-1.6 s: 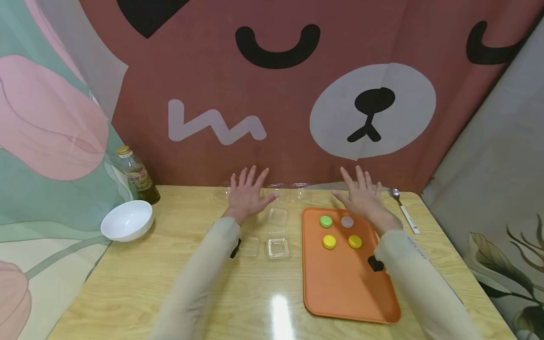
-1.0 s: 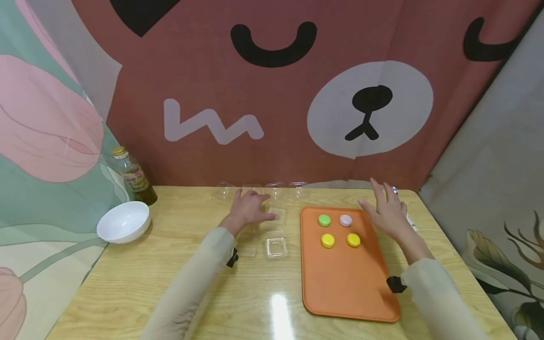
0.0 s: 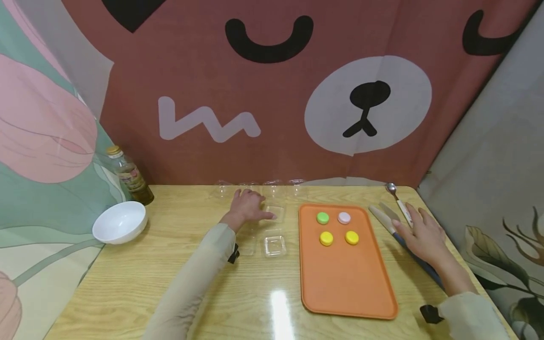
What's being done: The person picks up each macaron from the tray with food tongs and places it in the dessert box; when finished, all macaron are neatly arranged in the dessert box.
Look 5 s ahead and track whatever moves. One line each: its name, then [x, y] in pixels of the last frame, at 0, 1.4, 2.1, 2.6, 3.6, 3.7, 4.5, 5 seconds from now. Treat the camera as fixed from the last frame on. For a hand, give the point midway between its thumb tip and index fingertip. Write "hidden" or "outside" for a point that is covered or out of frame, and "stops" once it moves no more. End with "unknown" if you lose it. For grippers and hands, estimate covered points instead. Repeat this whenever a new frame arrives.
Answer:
food tongs with blue and black handles: [401, 238] [401, 238] [404, 236] [408, 232] [374, 232] [371, 232] [359, 232] [355, 231]
right hand: [404, 212] [412, 244] [413, 241] [418, 239] [387, 240] [384, 240] [373, 239] [369, 238]

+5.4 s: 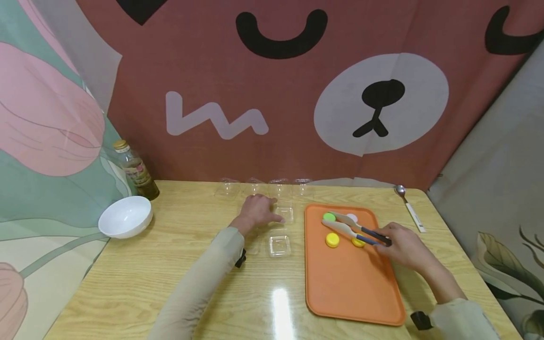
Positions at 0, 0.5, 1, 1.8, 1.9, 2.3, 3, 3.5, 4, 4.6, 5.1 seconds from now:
food tongs with blue and black handles: [364, 234] [361, 228] [346, 219] [332, 214] [330, 214] [324, 216] [315, 218] [316, 218] [316, 218] [331, 214] [353, 215]
green macaron: [329, 217] [326, 212] [312, 202] [299, 201] [297, 201] [291, 204] [284, 208] stops
right hand: [376, 240] [375, 234] [360, 226] [344, 219] [342, 219] [336, 220] [327, 223] [328, 224] [328, 224] [343, 219] [366, 221]

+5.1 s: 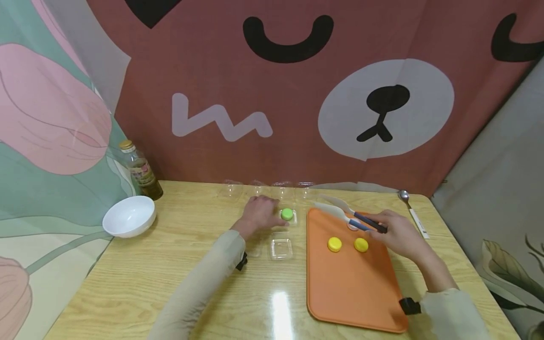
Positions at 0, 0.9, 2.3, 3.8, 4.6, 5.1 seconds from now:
food tongs with blue and black handles: [356, 219] [385, 236] [392, 246] [390, 244] [386, 242] [383, 237]
pink macaron: [354, 226] [354, 226] [354, 226] [354, 226] [351, 222] [348, 215]
left hand: [285, 213] [257, 206] [249, 212] stops
right hand: [369, 225] [399, 244] [406, 255] [402, 252] [398, 250] [395, 244]

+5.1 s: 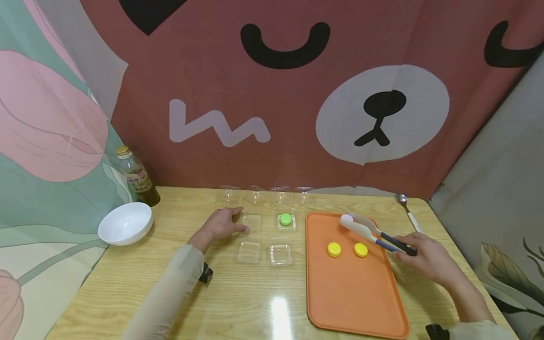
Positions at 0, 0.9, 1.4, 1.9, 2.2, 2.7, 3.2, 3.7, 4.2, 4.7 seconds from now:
food tongs with blue and black handles: [382, 241] [359, 223] [340, 219] [327, 216] [316, 216] [302, 217] [294, 217] [292, 219] [289, 221] [288, 223]
pink macaron: [347, 219] [322, 204] [303, 203] [290, 201] [280, 202] [266, 206] [260, 207] [259, 211] [256, 214] [256, 217]
right hand: [395, 248] [373, 229] [354, 224] [341, 222] [329, 221] [314, 220] [305, 221] [303, 223] [300, 225] [300, 227]

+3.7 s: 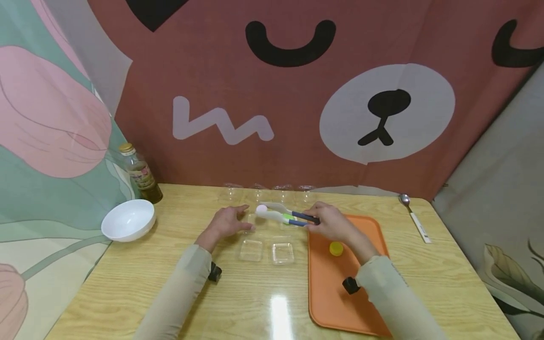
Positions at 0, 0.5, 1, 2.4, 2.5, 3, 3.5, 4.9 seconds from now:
food tongs with blue and black handles: [294, 218] [291, 220] [290, 222] [287, 221] [288, 220] [301, 219] [323, 217] [375, 238]
left hand: [254, 216] [254, 216] [255, 216] [255, 216] [255, 216] [254, 216] [252, 215] [281, 249]
right hand: [305, 222] [303, 224] [302, 225] [299, 225] [301, 224] [313, 223] [336, 222] [389, 246]

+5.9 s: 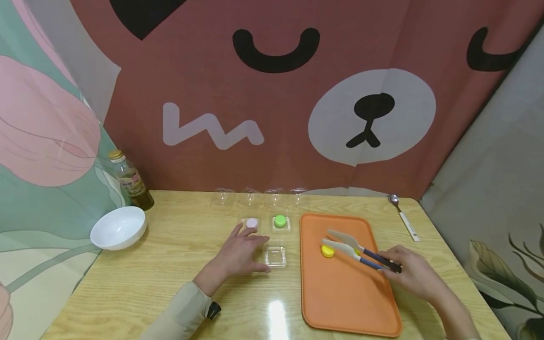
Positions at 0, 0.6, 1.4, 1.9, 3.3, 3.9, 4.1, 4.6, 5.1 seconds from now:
food tongs with blue and black handles: [366, 257] [365, 259] [364, 264] [363, 265] [353, 250] [336, 247] [331, 249] [321, 254] [318, 255]
yellow macaron: [327, 250] [327, 250] [327, 250] [328, 248] [315, 232] [299, 232] [293, 237] [285, 245] [284, 248]
right hand: [379, 264] [379, 266] [378, 272] [376, 273] [369, 260] [352, 254] [345, 255] [335, 258] [333, 258]

